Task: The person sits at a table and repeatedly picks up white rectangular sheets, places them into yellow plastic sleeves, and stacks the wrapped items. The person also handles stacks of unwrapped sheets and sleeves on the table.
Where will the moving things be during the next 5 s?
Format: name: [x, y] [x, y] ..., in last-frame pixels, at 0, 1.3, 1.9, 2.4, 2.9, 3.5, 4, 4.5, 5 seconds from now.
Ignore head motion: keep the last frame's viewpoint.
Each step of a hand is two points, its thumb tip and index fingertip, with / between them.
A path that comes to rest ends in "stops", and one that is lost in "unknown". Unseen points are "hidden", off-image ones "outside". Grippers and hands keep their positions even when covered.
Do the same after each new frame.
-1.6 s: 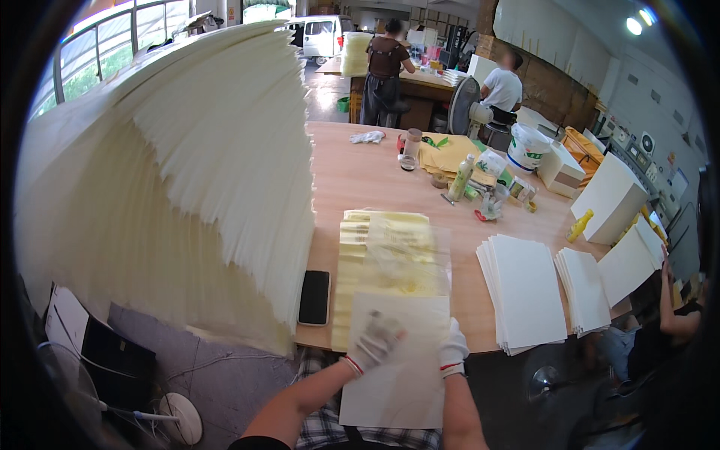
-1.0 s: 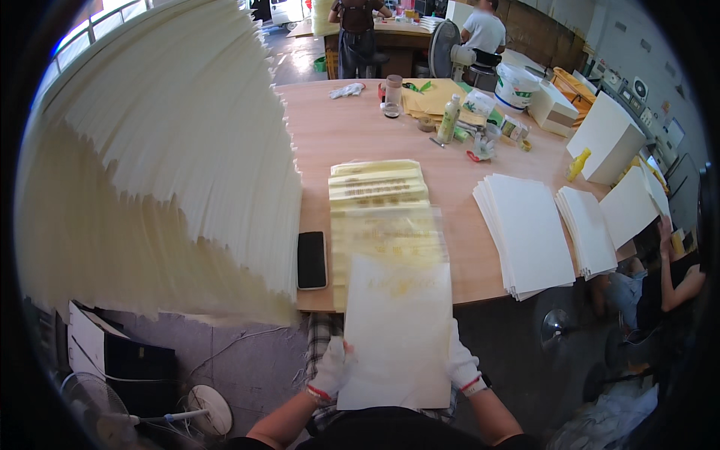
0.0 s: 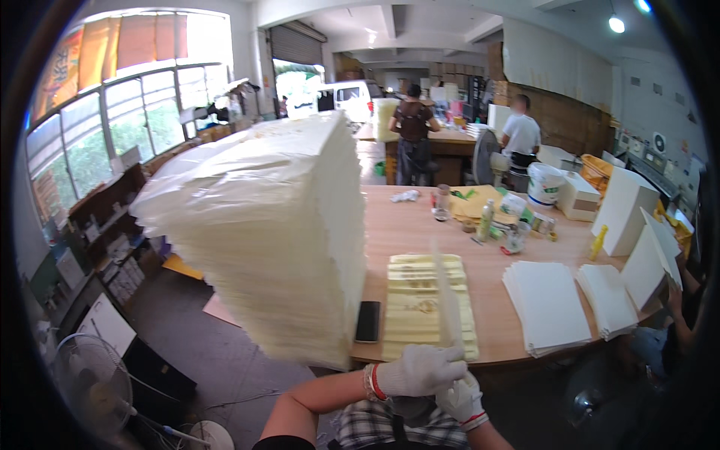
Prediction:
translucent yellow plastic sleeve: [448, 306] hidden hidden hidden hidden hidden hidden [269, 145] [269, 145]
translucent yellow plastic sleeve: [421, 301] [421, 301] [436, 312] [435, 304] [449, 308] [446, 309] [446, 309] [462, 330] [436, 336]
white rectangular sheet: [550, 305] [550, 305] [550, 305] [550, 305] [558, 302] [534, 337] [535, 344] [473, 352] [438, 358]
left hand: [449, 374]/[451, 368] [434, 354]/[427, 352] [420, 300]/[424, 306] [451, 307]/[456, 292] [446, 329]/[451, 314] [500, 364]/[507, 360] [488, 400]/[496, 373] [501, 378]/[502, 369] [414, 366]/[415, 359]
right hand: [459, 375]/[449, 370] [472, 390]/[463, 390] [451, 351]/[458, 346] [427, 339]/[432, 330] [532, 357]/[551, 334] [515, 376]/[516, 370] [506, 384]/[509, 378] [478, 389]/[488, 375] [468, 374]/[484, 357]

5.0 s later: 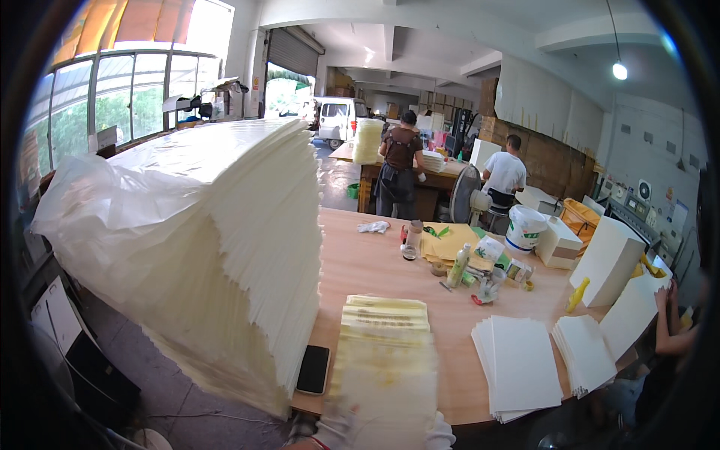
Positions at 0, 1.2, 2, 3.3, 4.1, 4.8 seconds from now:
translucent yellow plastic sleeve: [385, 388] [376, 429] [336, 277] [182, 172] hidden hidden
white rectangular sheet: [385, 416] [384, 425] [331, 323] hidden hidden hidden
translucent yellow plastic sleeve: [382, 321] [382, 321] [382, 321] [382, 321] [386, 359] [409, 361]
left hand: [358, 418]/[360, 411] outside outside [384, 407]/[378, 402] [382, 360]/[382, 361] [374, 386]/[374, 365]
right hand: [419, 432]/[438, 415] outside [422, 377]/[411, 352] outside [403, 404]/[412, 395] [490, 414]/[509, 382]

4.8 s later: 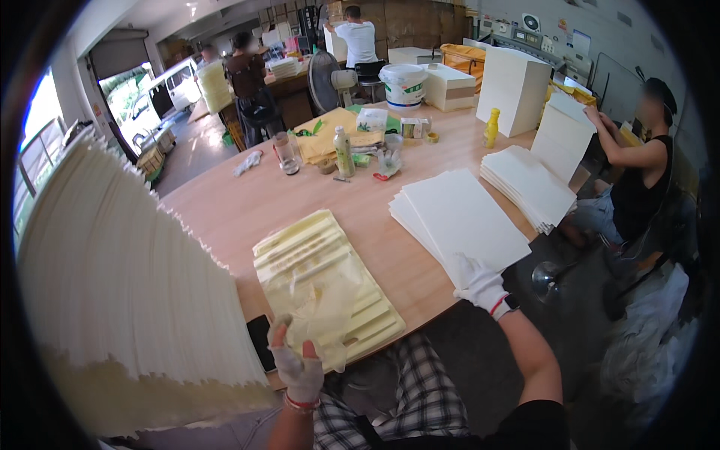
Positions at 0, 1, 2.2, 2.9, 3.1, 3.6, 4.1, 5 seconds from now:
translucent yellow plastic sleeve: [324, 295] [320, 303] [336, 292] [340, 313] [355, 342] [366, 356] [331, 336] hidden
white rectangular sheet: [467, 225] [428, 319] [373, 322] [364, 354] [370, 380] [365, 351] [338, 328] hidden
left hand: [307, 340]/[289, 322] [418, 383]/[406, 353] [418, 326]/[413, 302] [329, 375]/[323, 368] [329, 403]/[322, 397] [344, 432]/[341, 427] [358, 399]/[356, 399] [113, 418]/[120, 412]
right hand: [458, 292]/[458, 251] [423, 359]/[421, 347] [408, 322]/[410, 313] [410, 335]/[410, 307] [415, 372]/[420, 342] [438, 396]/[439, 371] [393, 374]/[387, 361] unknown

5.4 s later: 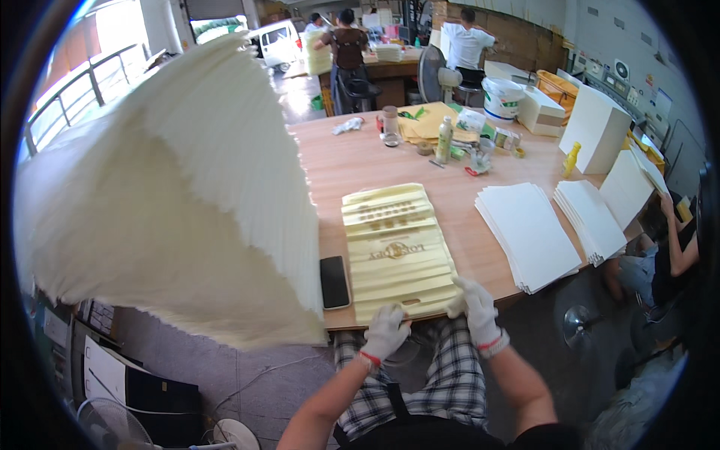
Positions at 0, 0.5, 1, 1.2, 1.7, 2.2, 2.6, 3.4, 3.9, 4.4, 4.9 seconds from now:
translucent yellow plastic sleeve: [397, 251] [399, 250] [397, 249] [402, 250] [415, 251] [410, 254] [410, 254] [421, 263] [420, 269] [416, 318] [420, 314]
white rectangular sheet: [532, 234] [532, 234] [532, 234] [532, 234] [535, 233] [529, 263] [499, 308] [449, 298] [420, 312] [419, 341] [424, 302]
left hand: [407, 323]/[402, 316] [405, 299]/[402, 300] [404, 241]/[407, 237] [418, 235]/[417, 224] [406, 283]/[407, 262] [482, 310]/[490, 307] [464, 354]/[461, 320] [479, 318]/[483, 296] [379, 312]/[376, 296] [373, 385]/[368, 376] [371, 390]/[373, 387]
right hand: [467, 295]/[454, 286] [422, 308]/[414, 309] [407, 284]/[417, 267] [400, 282]/[407, 269] [520, 292]/[535, 263] [510, 306]/[509, 295] [499, 329]/[490, 322] [465, 311]/[470, 307] [461, 303]/[471, 281] [460, 372]/[472, 344] [477, 375]/[483, 354]

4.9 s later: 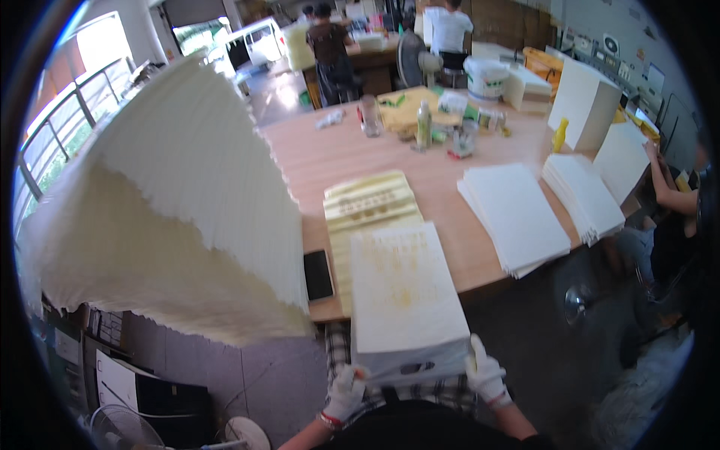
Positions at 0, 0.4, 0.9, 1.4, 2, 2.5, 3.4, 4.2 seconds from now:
translucent yellow plastic sleeve: [406, 301] [393, 268] [91, 67] [81, 158] stops
white rectangular sheet: [406, 289] [395, 279] [102, 56] hidden hidden hidden hidden hidden
translucent yellow plastic sleeve: [369, 211] [369, 211] [369, 211] [369, 211] [381, 236] [378, 239] [388, 238] [380, 243]
white rectangular sheet: [519, 216] [519, 216] [519, 216] [519, 216] [519, 216] [519, 216] [519, 210] [473, 299]
left hand: [359, 379]/[361, 376] [408, 342]/[403, 338] unknown
right hand: [467, 362]/[473, 341] [423, 335]/[418, 321] [188, 30]/[184, 54] [265, 167]/[229, 166] [432, 309]/[422, 309] [409, 289]/[417, 283] [505, 270]/[523, 236] [507, 313]/[502, 310]

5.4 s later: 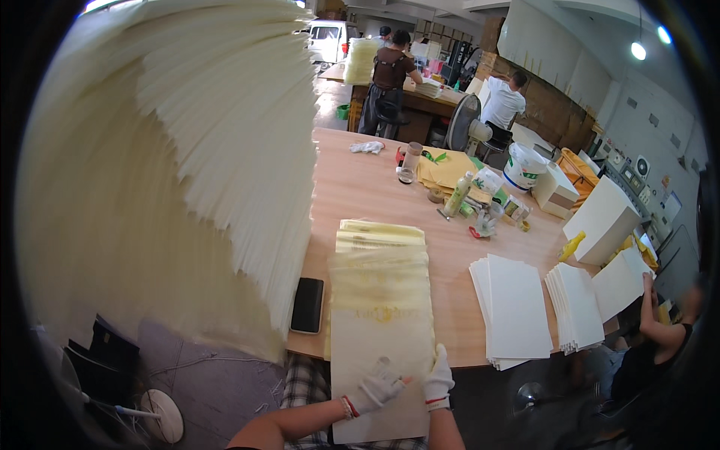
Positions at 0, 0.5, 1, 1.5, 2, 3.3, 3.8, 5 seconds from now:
translucent yellow plastic sleeve: [382, 326] [387, 344] [374, 394] [389, 361] [331, 155] hidden hidden hidden
white rectangular sheet: [380, 377] [378, 384] [380, 388] [399, 366] [354, 167] hidden hidden hidden
translucent yellow plastic sleeve: [380, 238] [380, 238] [380, 238] [380, 238] [380, 238] [390, 294] [387, 290] [391, 299]
left hand: [386, 377]/[398, 365] [330, 380]/[326, 377] outside/[315, 445] [351, 408]/[354, 410] unknown
right hand: [425, 360]/[442, 349] [416, 397]/[425, 374] outside/[402, 445] [449, 406]/[447, 397] [460, 253]/[435, 214] [409, 376]/[401, 374] [411, 342]/[421, 335] [494, 359]/[493, 354]

